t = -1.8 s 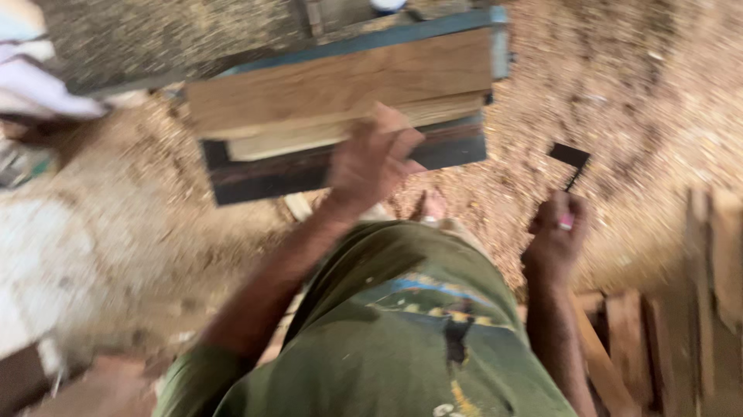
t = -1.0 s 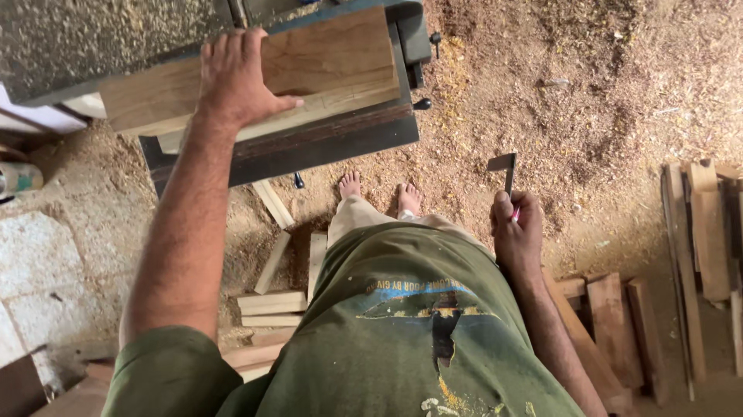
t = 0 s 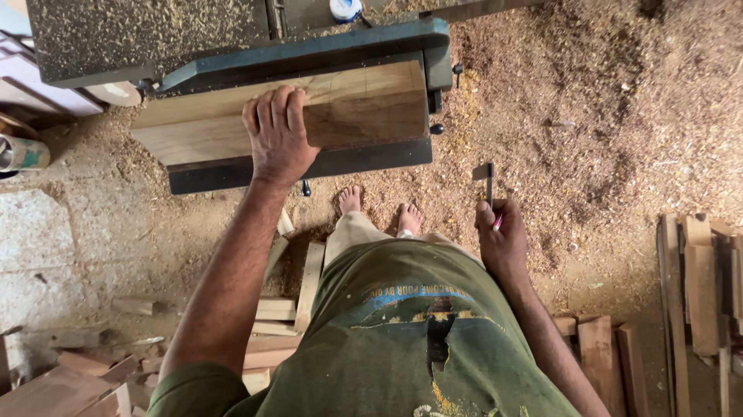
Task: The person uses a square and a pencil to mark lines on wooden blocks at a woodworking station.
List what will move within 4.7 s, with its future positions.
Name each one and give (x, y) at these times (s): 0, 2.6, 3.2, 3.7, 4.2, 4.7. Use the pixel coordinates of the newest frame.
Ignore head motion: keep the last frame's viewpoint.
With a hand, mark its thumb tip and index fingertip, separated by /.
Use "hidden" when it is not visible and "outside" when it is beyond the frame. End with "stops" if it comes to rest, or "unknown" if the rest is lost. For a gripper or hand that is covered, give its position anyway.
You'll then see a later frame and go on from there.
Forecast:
metal try square: (488, 180) hidden (404, 94) (407, 93) (470, 169) (537, 264)
pink pencil: (498, 220) (442, 130) (433, 89) (466, 159) (507, 213) hidden
long wooden block: (282, 112) hidden (281, 113) (290, 116) (311, 123) (314, 126)
right hand: (481, 204)/(486, 213) (434, 125)/(438, 122) (417, 78)/(425, 82) (447, 144)/(450, 140) (487, 199)/(487, 206) (531, 271)/(536, 280)

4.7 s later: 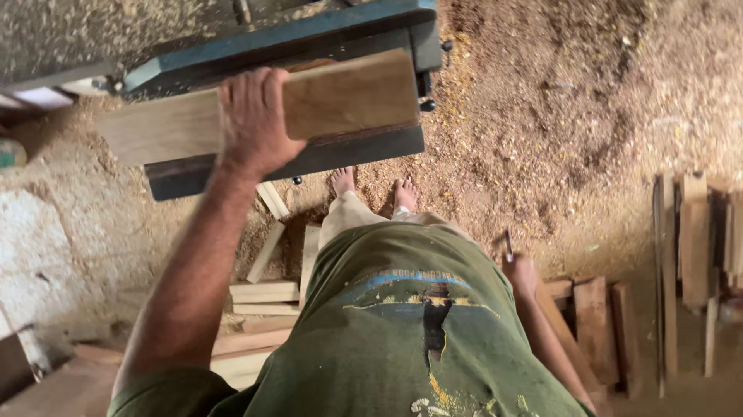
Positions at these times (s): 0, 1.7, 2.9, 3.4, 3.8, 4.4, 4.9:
metal try square: (509, 244) (556, 37) hidden hidden hidden hidden (514, 17)
pink pencil: hidden hidden (507, 158) (508, 151) (504, 154) (521, 144) (485, 103)
long wooden block: (261, 109) (359, 161) (365, 163) (361, 157) (355, 166) (358, 167) (366, 184)
long wooden block: (376, 108) (376, 108) (376, 108) (376, 108) (376, 108) (376, 108) (359, 126)
left hand: (306, 137)/(284, 76) (380, 161)/(387, 136) (373, 175)/(374, 137) (384, 182)/(371, 126) (375, 179)/(362, 140) (399, 193)/(369, 135) (395, 154)/(378, 98)
right hand: (502, 252)/(507, 260) (574, 15)/(578, 13) (479, 167)/(488, 147) (478, 160)/(488, 142) (474, 167)/(485, 152) (497, 144)/(499, 129) (467, 91)/(471, 95)

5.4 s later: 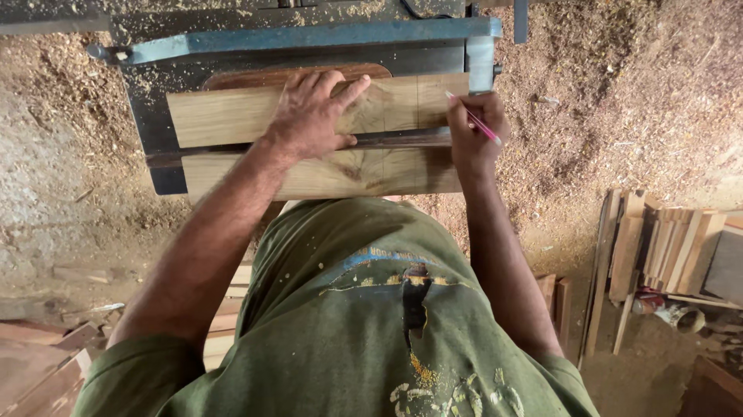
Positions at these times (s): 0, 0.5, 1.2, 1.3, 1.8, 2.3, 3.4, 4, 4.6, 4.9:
pink pencil: (475, 119) (458, 162) (454, 154) (461, 151) (481, 173) (457, 170) (488, 198) (482, 200) (475, 186) (475, 183)
long wooden block: (322, 173) (322, 173) (322, 173) (322, 173) (327, 165) (316, 158) (351, 188) (340, 183) (331, 176) (331, 176)
long wooden block: (319, 110) (330, 104) (334, 103) (333, 105) (329, 101) (310, 129) stops
left hand: (355, 147)/(367, 77) (358, 129)/(366, 71) (361, 123)/(365, 69) (363, 124)/(367, 68) (354, 136)/(355, 66) (201, 164)/(174, 164) (250, 167)/(227, 151) (239, 164)/(219, 148) (228, 160)/(206, 147) (228, 162)/(204, 150)
right hand: (461, 101)/(465, 105) (458, 144)/(458, 147) (452, 142)/(453, 142) (452, 141)/(453, 141) (471, 155)/(475, 145) (444, 152)/(460, 137) (474, 184)/(472, 184) (469, 186)/(473, 185) (458, 173)/(466, 167) (455, 169)/(463, 163)

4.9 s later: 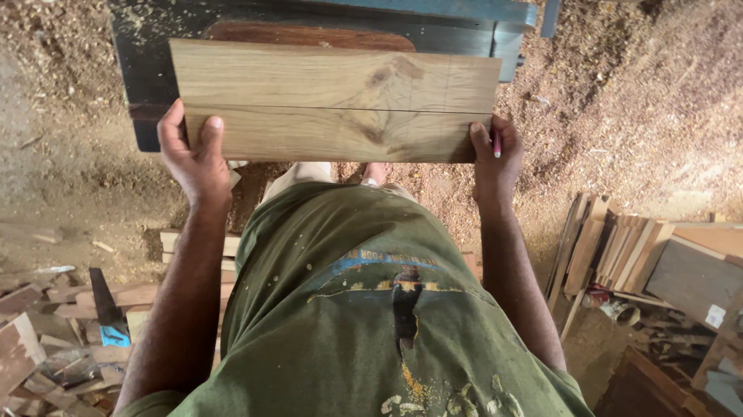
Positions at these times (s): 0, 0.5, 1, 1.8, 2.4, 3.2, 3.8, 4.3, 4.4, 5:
pink pencil: (497, 142) (502, 137) hidden hidden (557, 185) (532, 157) (534, 160) (547, 155) (544, 151) (545, 147)
long wooden block: (337, 134) (342, 132) (331, 159) (296, 170) (377, 146) (362, 136) (369, 124) (377, 123) (375, 113) (378, 131)
left hand: (213, 118)/(182, 103) (229, 118)/(193, 103) (263, 137)/(223, 110) (290, 179)/(238, 128) (306, 165)/(261, 96) (273, 134)/(246, 89) (259, 133)/(241, 96) (251, 128)/(231, 99) (258, 112)/(236, 82) (278, 118)/(250, 90)
right hand: (477, 126)/(484, 119) (483, 120)/(491, 116) (506, 164)/(516, 149) (499, 174)/(496, 181) (543, 164)/(539, 159) (518, 142)/(515, 134) (509, 149)/(512, 140) (524, 143)/(529, 125) (522, 138)/(529, 120) (525, 136)/(527, 133)

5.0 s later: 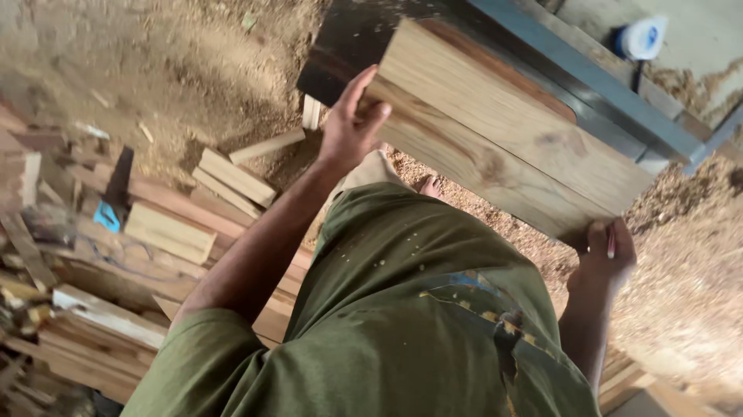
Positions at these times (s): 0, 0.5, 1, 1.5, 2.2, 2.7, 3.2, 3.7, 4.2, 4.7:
pink pencil: (611, 244) (600, 250) (583, 235) (589, 214) (615, 201) (614, 203) (611, 204) (610, 205) (612, 204) (607, 199)
long wooden block: (482, 168) (469, 170) (454, 152) (457, 141) (471, 137) (470, 137) (469, 134) (469, 137) stops
left hand: (386, 109)/(371, 70) (378, 110)/(357, 71) (361, 92)/(350, 53) (355, 85)/(339, 45) (355, 85)/(335, 48) (346, 85)/(327, 47) (347, 79)/(329, 43) (348, 81)/(332, 41) (344, 85)/(328, 49) (468, 176)/(501, 77)
right hand: (595, 226)/(599, 224) (585, 238)/(598, 227) (573, 218)/(586, 209) (579, 195)/(595, 185) (603, 183)/(617, 171) (604, 181)/(620, 169) (600, 185)/(616, 173) (598, 185)/(615, 174) (602, 184)/(618, 173) (600, 183)/(613, 164)

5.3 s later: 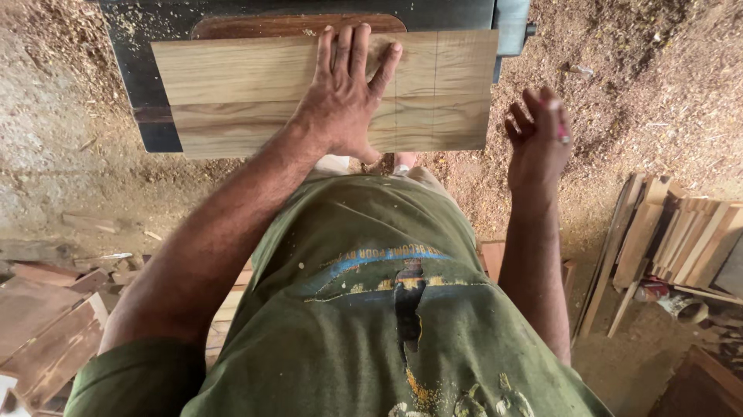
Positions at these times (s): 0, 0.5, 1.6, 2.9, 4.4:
pink pencil: (560, 125) (541, 107) (570, 28) (583, 34) (558, 181)
long wooden block: (330, 127) (329, 130) (336, 134) (335, 140) (367, 176)
long wooden block: (327, 70) (325, 72) (336, 77) (335, 85) (372, 109)
left hand: (372, 165)/(391, 45) (373, 170)/(389, 49) (383, 178)/(406, 53) (382, 184)/(403, 61) (415, 222)/(459, 122)
right hand: (548, 102)/(545, 85) (543, 81)/(538, 70) (585, 16)/(611, 8) (575, 10)/(611, 5) (550, 154)/(565, 140)

